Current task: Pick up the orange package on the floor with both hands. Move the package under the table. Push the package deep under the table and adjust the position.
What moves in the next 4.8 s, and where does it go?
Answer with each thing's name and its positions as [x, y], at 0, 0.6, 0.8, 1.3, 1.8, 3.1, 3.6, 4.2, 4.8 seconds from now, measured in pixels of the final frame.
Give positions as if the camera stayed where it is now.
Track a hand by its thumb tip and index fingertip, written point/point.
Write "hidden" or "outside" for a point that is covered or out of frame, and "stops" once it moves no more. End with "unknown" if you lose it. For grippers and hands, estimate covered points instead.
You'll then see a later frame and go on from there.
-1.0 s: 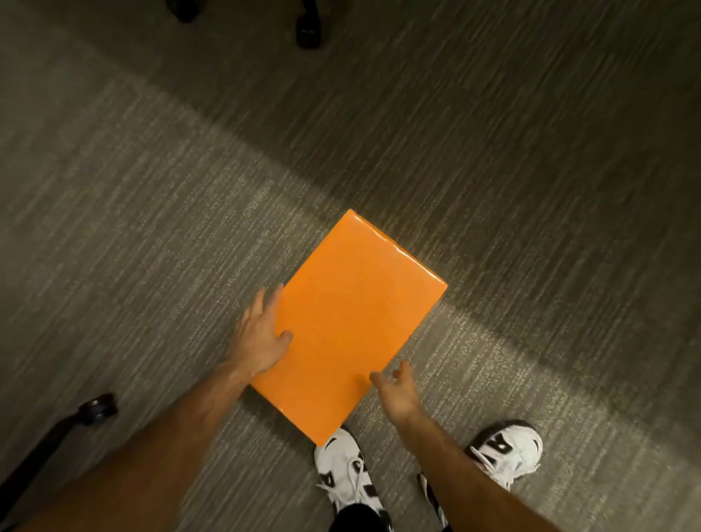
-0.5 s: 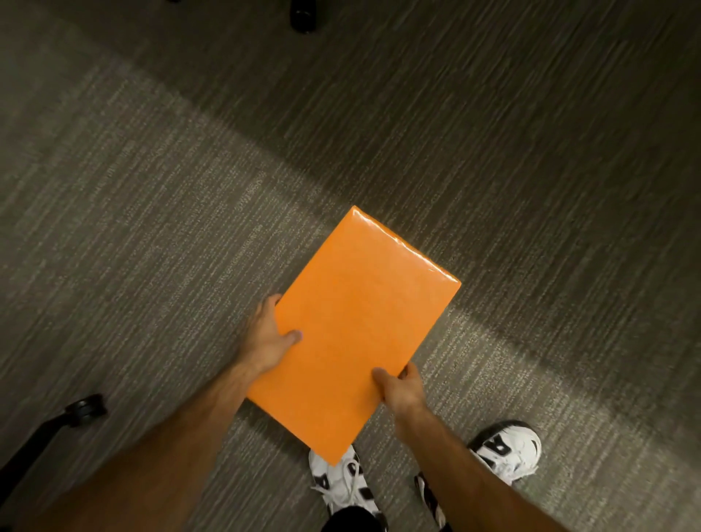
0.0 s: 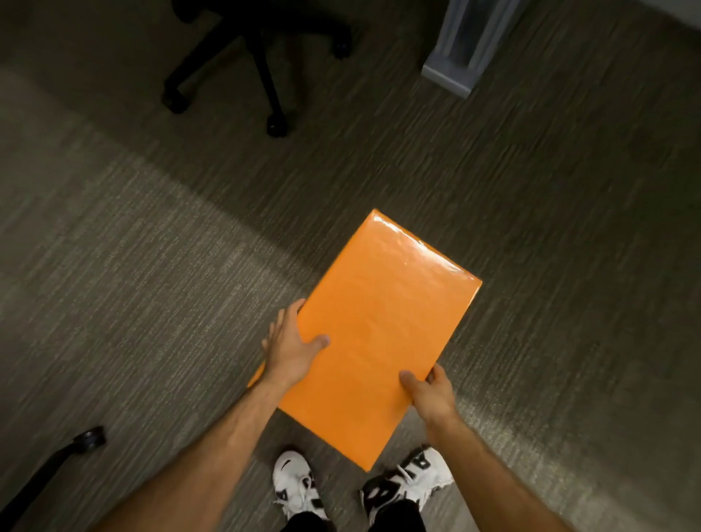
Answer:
orange package: [369, 335] [515, 201] [510, 183] [497, 174] [492, 167] [507, 142] [519, 123] [515, 129] [515, 139]
left hand: [329, 335]/[303, 301] [448, 205]/[419, 162] [457, 180]/[431, 147] [463, 170]/[449, 147] [473, 168]/[468, 138] [476, 193]/[491, 152] [496, 163]/[508, 125] [497, 138]/[485, 104] [494, 155]/[484, 118]
right hand: [403, 371]/[419, 357] [562, 238]/[568, 241] [543, 217]/[548, 212] [514, 198]/[521, 197] [517, 174]/[536, 164] [480, 193]/[507, 169] [496, 166]/[524, 142] [516, 153]/[551, 146] [513, 166]/[551, 159]

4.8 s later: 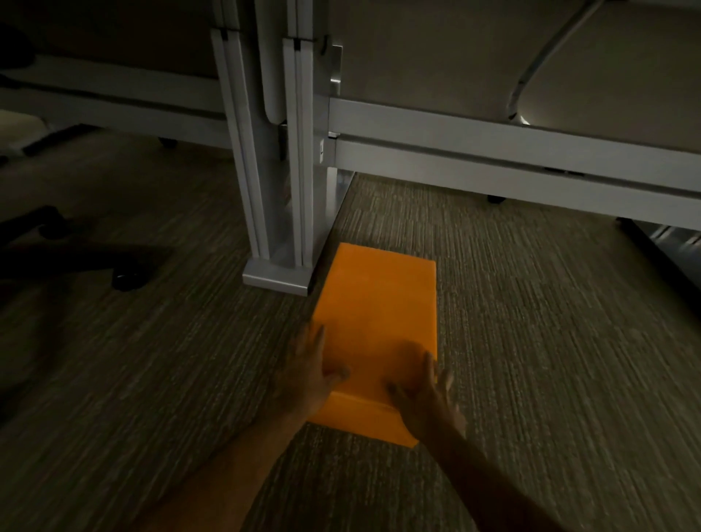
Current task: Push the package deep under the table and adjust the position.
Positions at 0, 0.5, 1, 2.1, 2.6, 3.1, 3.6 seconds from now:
orange package: [372, 337] [371, 324] [370, 312] [348, 297] stops

